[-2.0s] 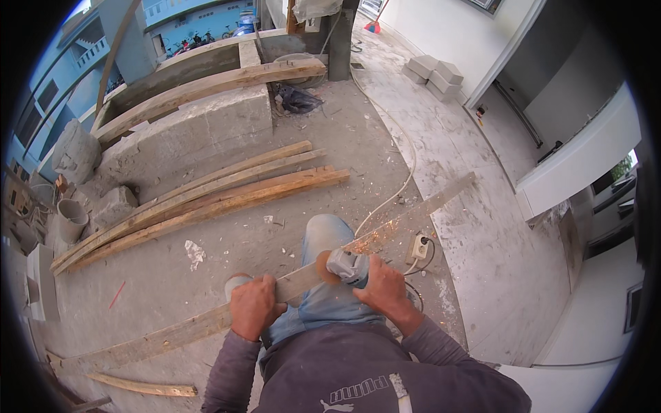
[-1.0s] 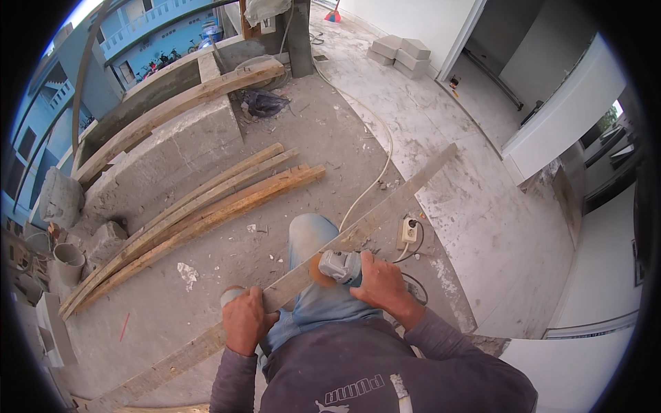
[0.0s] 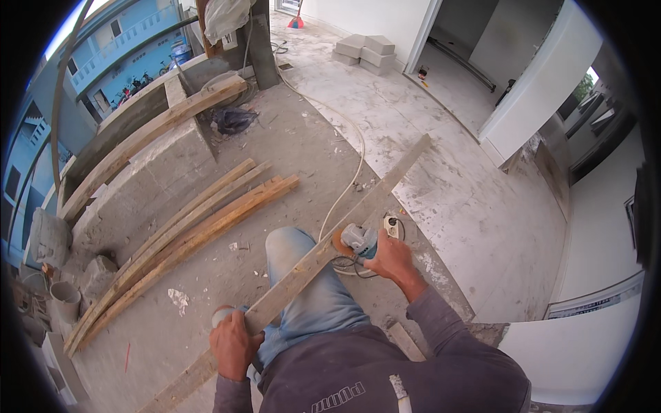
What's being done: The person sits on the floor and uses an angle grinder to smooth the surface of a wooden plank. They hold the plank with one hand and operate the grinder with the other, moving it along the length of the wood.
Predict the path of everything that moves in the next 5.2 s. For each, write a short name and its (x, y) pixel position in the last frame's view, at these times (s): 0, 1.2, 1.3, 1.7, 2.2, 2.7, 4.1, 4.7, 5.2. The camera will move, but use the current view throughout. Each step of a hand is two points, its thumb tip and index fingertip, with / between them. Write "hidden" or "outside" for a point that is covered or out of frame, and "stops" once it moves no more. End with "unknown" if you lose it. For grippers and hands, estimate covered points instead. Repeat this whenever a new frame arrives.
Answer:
long weathered wooden plank: (293, 283) (309, 283) (309, 283) (309, 283) (307, 283) (306, 274) (281, 267) stops
teal and silver angle grinder: (362, 242) (377, 251) (377, 250) (375, 249) (370, 250) (385, 250) (337, 251) stops
left hand: (260, 336)/(243, 324) (284, 345)/(262, 329) (284, 345)/(262, 329) (284, 343)/(262, 330) (282, 340)/(261, 330) (274, 335)/(250, 329) (253, 321)/(237, 318) stops
right hand: (366, 261)/(381, 239) (365, 256)/(367, 256) (364, 255)/(367, 255) (363, 256)/(366, 255) (355, 256)/(362, 253) (374, 264)/(386, 252) (340, 270)/(357, 248) stops

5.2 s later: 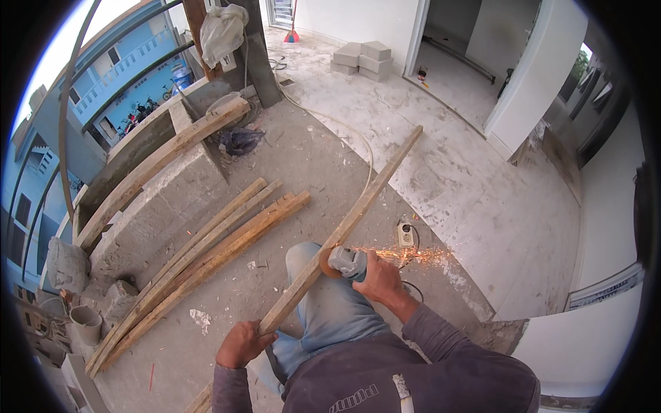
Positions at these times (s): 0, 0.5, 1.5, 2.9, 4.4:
long weathered wooden plank: (302, 284) (304, 282) (303, 286) (308, 282) (318, 284)
teal and silver angle grinder: (351, 264) (355, 263) (354, 261) (360, 261) (367, 264)
right hand: (355, 283)/(370, 258) (359, 281)/(373, 260) (352, 281)/(367, 259) (369, 278)/(380, 252) (370, 284)/(386, 264)

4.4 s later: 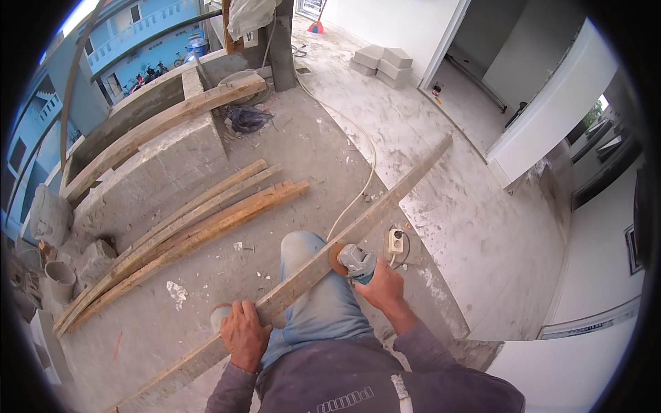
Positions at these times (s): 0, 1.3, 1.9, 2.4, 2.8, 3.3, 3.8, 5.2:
long weathered wooden plank: (308, 276) (263, 306) (263, 305) (269, 302) (265, 302) (264, 299) (260, 289) (266, 287)
teal and silver angle grinder: (358, 263) (299, 286) (297, 284) (299, 242) (299, 283) (308, 264) (265, 309) (268, 310)
left hand: (267, 327)/(252, 312) (202, 371)/(189, 358) (203, 369)/(190, 356) (204, 370)/(190, 357) (201, 368)/(189, 355) (199, 362)/(186, 350) (208, 353)/(195, 339) (213, 351)/(200, 338)
right hand: (358, 283)/(377, 266) (319, 292)/(308, 273) (313, 286)/(301, 269) (320, 254)/(313, 231) (318, 285)/(307, 269) (326, 278)/(318, 252) (287, 314)/(268, 293) (288, 318)/(280, 296)

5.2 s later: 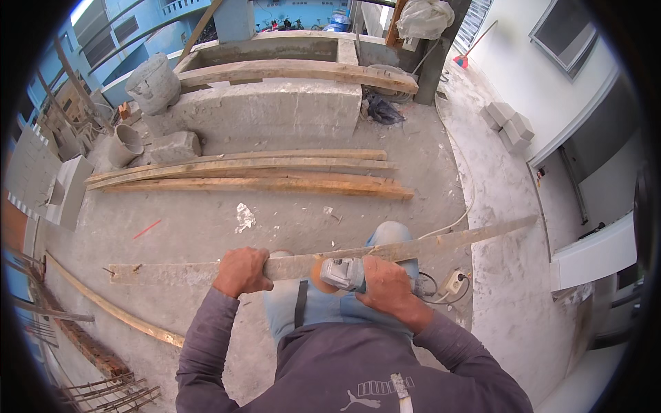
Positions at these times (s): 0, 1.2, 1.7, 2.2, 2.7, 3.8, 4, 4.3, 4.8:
long weathered wooden plank: (353, 255) (318, 262) (378, 247) (405, 242) (447, 233) (427, 250) (429, 250) (431, 248) (422, 244)
teal and silver angle grinder: (347, 275) (353, 263) (452, 253) (455, 281) (463, 283) (414, 280) (404, 277) (398, 275) (389, 277)
left hand: (266, 284)/(260, 266) (262, 263)/(261, 260) (229, 279)/(226, 253) (185, 288)/(170, 267) (296, 274)/(278, 256) (304, 286)/(301, 268) stops
right hand: (358, 291)/(367, 268) (366, 279)/(371, 257) (446, 274)/(465, 258) (445, 297)/(466, 288) (451, 296)/(471, 290) (419, 298)/(432, 276) (413, 292)/(422, 273) (408, 290)/(417, 271) (399, 289)/(406, 271)

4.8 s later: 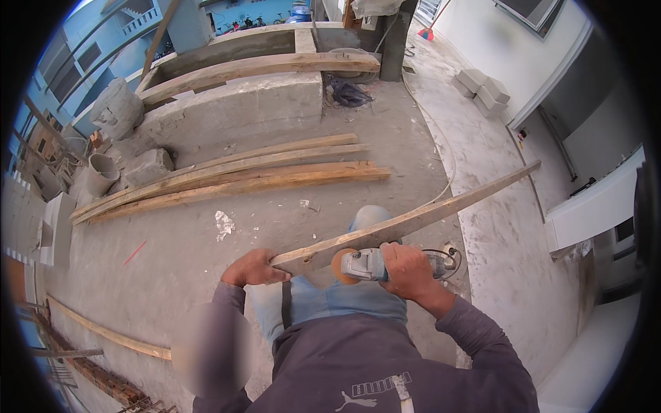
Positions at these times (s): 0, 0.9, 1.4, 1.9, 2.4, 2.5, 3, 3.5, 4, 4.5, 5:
long weathered wooden plank: (403, 224) (400, 223) (401, 221) (401, 221) (404, 219) (404, 219) (404, 219) (405, 218) (410, 215) (417, 216) (418, 216)
teal and silver angle grinder: (371, 264) (335, 266) (343, 259) (337, 261) (331, 261) (328, 261) (327, 259) (364, 240) (309, 261) (306, 258) (303, 261)
left hand: (286, 280)/(280, 268) (277, 251)/(289, 265) (280, 251)/(292, 266) (280, 249)/(292, 265) (281, 249)/(291, 264) (281, 250)/(290, 264) (279, 249)/(290, 265) (263, 248)/(278, 256) (256, 258)/(274, 249) stops
right hand: (383, 274)/(387, 256) (350, 280)/(353, 257) (360, 274)/(362, 250) (353, 277)/(355, 252) (347, 277)/(348, 248) (344, 276)/(346, 248) (345, 273)/(348, 249) (374, 261)/(381, 236) (330, 269)/(324, 248) (328, 263)/(318, 244) (323, 263)/(311, 246)

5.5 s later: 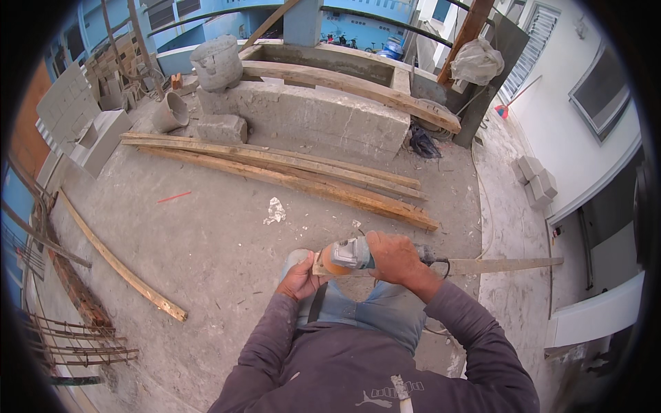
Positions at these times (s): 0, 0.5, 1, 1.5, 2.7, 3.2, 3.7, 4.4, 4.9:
long weathered wooden plank: (456, 266) (464, 263) (459, 263) (453, 262) (436, 260) (437, 261) stops
teal and silver angle grinder: (355, 253) (420, 254) (423, 263) (372, 266) (351, 266) (347, 267) (348, 269) (362, 278) (353, 269)
left hand: (310, 250)/(330, 252) (316, 250)/(320, 256) (322, 252)/(317, 229) (311, 248)/(321, 236) (345, 239)/(361, 253) stops
right hand: (374, 266)/(376, 246) (422, 275)/(437, 256) (422, 285)/(437, 264) (379, 286)/(389, 264) (356, 287)/(370, 261) (353, 288)/(369, 264) (352, 290)/(370, 267) (366, 297)/(383, 275) (361, 290)/(374, 266)

